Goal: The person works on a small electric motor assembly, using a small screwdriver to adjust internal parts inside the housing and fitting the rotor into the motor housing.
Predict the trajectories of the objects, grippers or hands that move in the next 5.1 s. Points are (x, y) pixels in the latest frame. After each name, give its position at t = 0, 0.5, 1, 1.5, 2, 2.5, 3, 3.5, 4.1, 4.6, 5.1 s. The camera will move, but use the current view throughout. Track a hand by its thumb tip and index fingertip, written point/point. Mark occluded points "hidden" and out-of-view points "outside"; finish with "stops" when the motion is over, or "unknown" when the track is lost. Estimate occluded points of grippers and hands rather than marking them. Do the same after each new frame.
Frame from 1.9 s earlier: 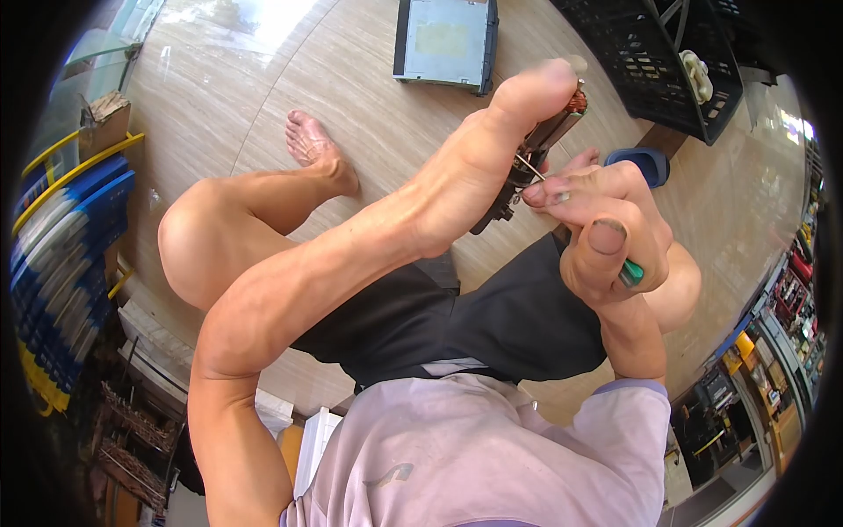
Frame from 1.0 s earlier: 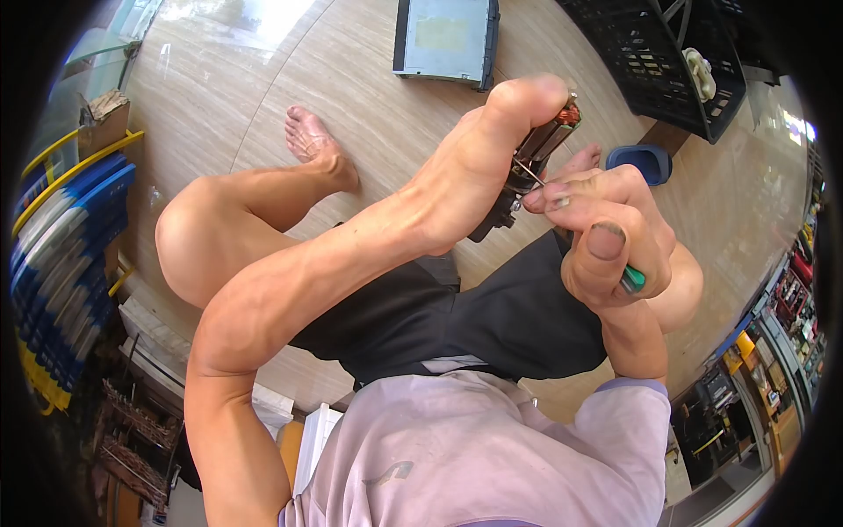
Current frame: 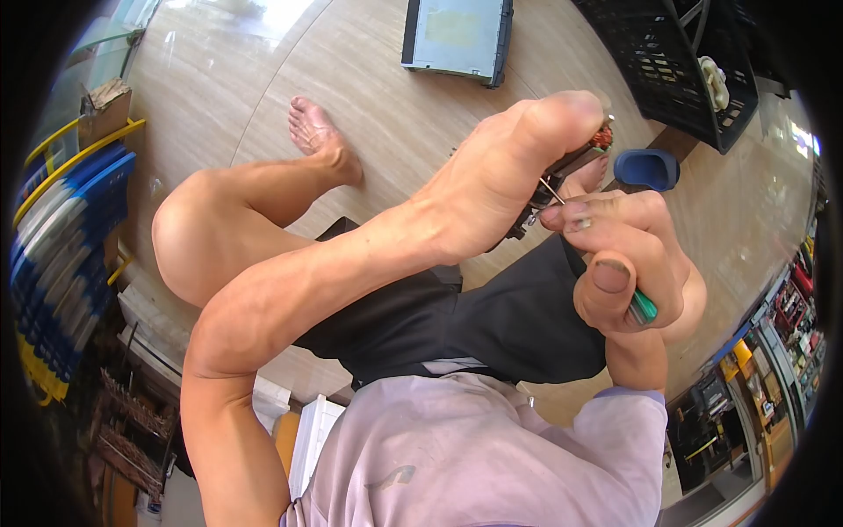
small electric motor assembly with copper-wound rotor: (547, 188) (556, 192) (547, 192) (554, 190) (547, 182) (537, 182) (541, 187) (545, 183) (536, 182) (529, 182) (532, 193)
small green-handled screwdriver: (605, 256) (615, 260) (611, 256) (616, 257) (596, 264) (594, 267) (659, 242) (637, 247) (614, 236) (619, 202) (637, 186)
left hand: (583, 100)/(560, 173) (591, 116)/(563, 170) (580, 100)/(566, 175) (585, 105)/(594, 141) (569, 69)/(592, 130) (561, 76)/(587, 134) (562, 80)/(591, 130) (555, 86)/(582, 117) (559, 80)/(568, 155) (562, 80)/(581, 158) (561, 83)/(572, 171)
right hand: (573, 252)/(578, 222) (597, 270)/(593, 229) (581, 255)/(584, 226) (594, 267)/(585, 224) (575, 318)/(573, 234) (589, 355)/(571, 250) (712, 303)/(657, 238) (662, 332)/(631, 232) (603, 241)/(591, 197) (676, 215)/(609, 179) (714, 167)/(630, 161)

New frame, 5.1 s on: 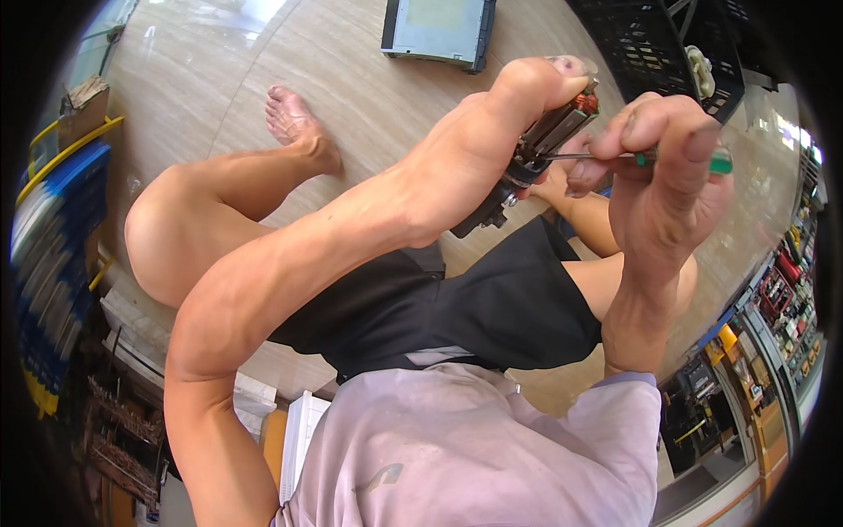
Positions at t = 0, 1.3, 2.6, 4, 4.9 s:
small electric motor assembly with copper-wound rotor: (523, 169) (518, 174) (512, 161) (484, 149) (483, 201)
small green-handled screwdriver: (635, 159) (614, 173) (625, 174) (568, 218) (540, 327)
left hand: (554, 54)/(563, 147) (557, 92)/(555, 143) (524, 61)/(533, 133) (475, 43)/(463, 106) (511, 68)/(508, 169)
right hand: (715, 139)/(625, 135) (551, 160)/(562, 141) (547, 155)/(548, 126) (502, 186)/(521, 145) (491, 264)/(518, 225)

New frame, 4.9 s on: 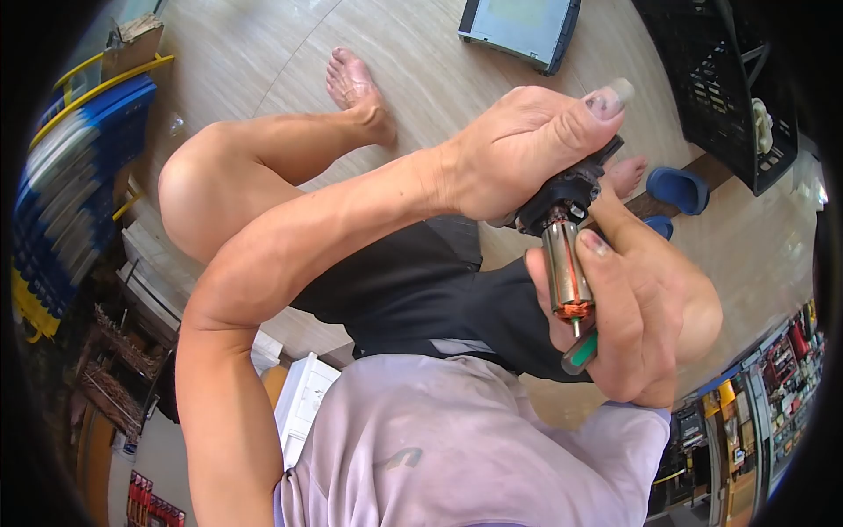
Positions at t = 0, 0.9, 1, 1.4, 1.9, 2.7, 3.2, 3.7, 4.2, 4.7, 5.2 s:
small electric motor assembly with copper-wound rotor: (561, 211) (555, 197) (569, 191) (617, 184) (612, 176) (590, 196) (607, 201) (613, 185) (612, 180) stops
small green-handled screwdriver: (587, 347) (687, 222) (694, 218) (713, 208) (709, 199) (741, 226) (721, 223) (716, 207) (723, 205) (718, 202) (717, 197)
left hand: (621, 90)/(585, 184) (599, 157)/(597, 206) (612, 112)/(607, 189) (604, 234)/(605, 190) (603, 226)/(605, 179) (584, 234)/(606, 174) (596, 238)/(628, 171) (611, 217)/(632, 165) (598, 213)/(618, 146) (602, 209)/(622, 144) (603, 208)/(615, 147)
right hand: (550, 273)/(593, 243) (608, 188)/(622, 116) (620, 179)/(637, 118) (657, 159)/(665, 128) (668, 166)/(650, 134) (812, 215)/(761, 188) (804, 238)/(738, 207) (785, 198)/(729, 177) (755, 214)/(715, 169) (760, 220)/(723, 182) (754, 211)/(714, 171)

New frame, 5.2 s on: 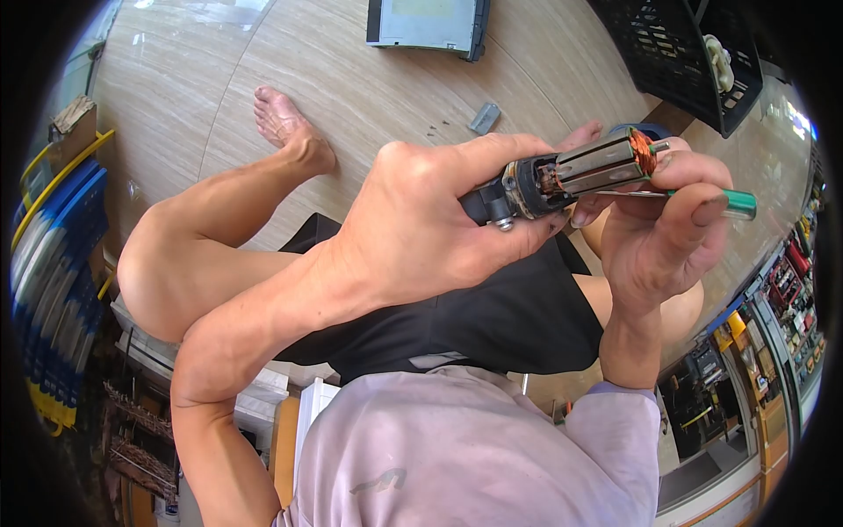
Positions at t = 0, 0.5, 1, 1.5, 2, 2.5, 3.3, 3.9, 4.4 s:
small electric motor assembly with copper-wound rotor: (537, 186) (545, 197) (544, 208) (553, 217) (530, 228) (530, 230) (540, 244) (564, 297) (576, 268)
small green-handled screwdriver: (664, 196) (671, 208) (684, 201) (674, 210) (656, 193) (646, 190) (667, 231) (747, 304) (652, 207)
left hand: (528, 224)/(533, 149) (529, 232)/(549, 156) (552, 240)/(562, 173) (546, 241)/(615, 120) (520, 238)/(602, 137) (541, 234)/(621, 163) (555, 259)/(618, 182) (557, 302)/(629, 297) (545, 295)/(598, 319)
right hand: (717, 211)/(659, 158) (727, 207)/(663, 174) (720, 185)/(659, 185) (714, 166)/(652, 180) (692, 142)/(630, 170) (677, 138)/(611, 174) (700, 184)/(636, 200) unknown

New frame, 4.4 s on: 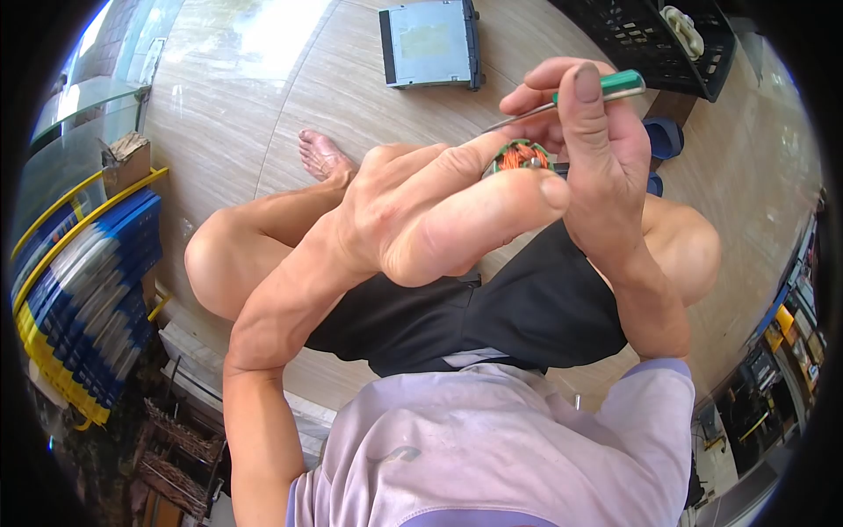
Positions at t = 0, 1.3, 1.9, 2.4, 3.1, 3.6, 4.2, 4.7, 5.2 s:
small electric motor assembly with copper-wound rotor: (520, 165) (497, 55) (489, 52) (467, 3) outside outside (440, 19) (421, 3) (411, 8)
small green-handled screwdriver: (556, 104) (570, 48) (573, 39) (576, 29) outside (636, 27) (701, 131) (618, 138) (589, 116)
left hand: (520, 211)/(531, 178) (443, 8)/(459, 18) outside outside unknown
right hand: (595, 69)/(537, 75) (534, 19)/(541, 30) outside outside unknown

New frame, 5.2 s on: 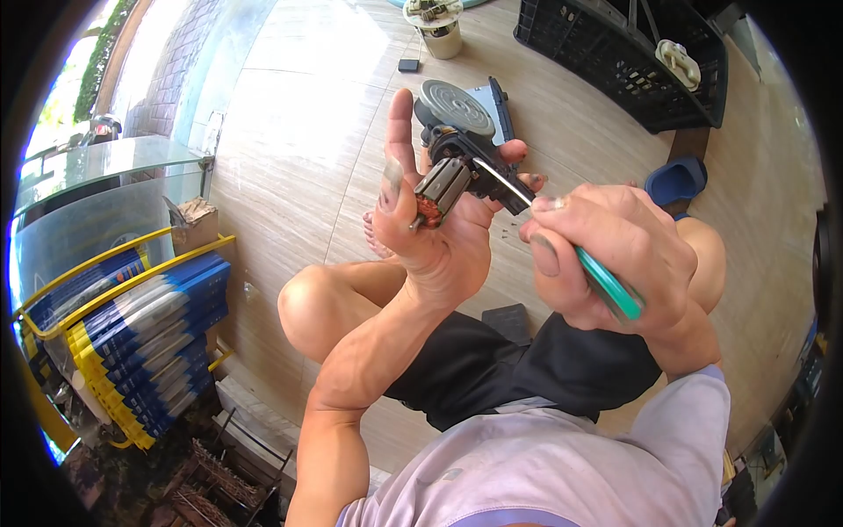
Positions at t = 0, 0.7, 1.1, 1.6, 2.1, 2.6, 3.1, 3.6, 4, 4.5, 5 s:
small electric motor assembly with copper-wound rotor: (458, 152) (466, 152) (469, 150) (488, 136) (496, 133) (486, 152) (472, 233) (476, 248) (471, 258) (485, 259) (514, 264)
small green-handled screwdriver: (561, 237) (523, 244) (527, 233) (533, 227) (537, 226) (617, 197) (623, 230) (570, 224) (562, 218) (562, 233) (560, 250)
left hand: (375, 182)/(401, 99) (389, 178)/(403, 102) (441, 169)/(411, 107) (475, 151)/(427, 97) (485, 141)/(428, 94) (479, 142)/(417, 96) (509, 268)/(433, 134) (516, 296)/(440, 166) (520, 309)/(441, 172) (534, 317)/(467, 185) (546, 315)/(503, 197)
right hand: (534, 231)/(546, 206) (510, 227)/(520, 211) (514, 219)/(528, 203) (522, 210)/(534, 191) (529, 204)/(540, 192) (587, 172)/(606, 168) (732, 202)/(626, 215) (616, 172)/(566, 212) (596, 146)/(557, 204) (564, 182)/(562, 220) (557, 229)/(566, 244)

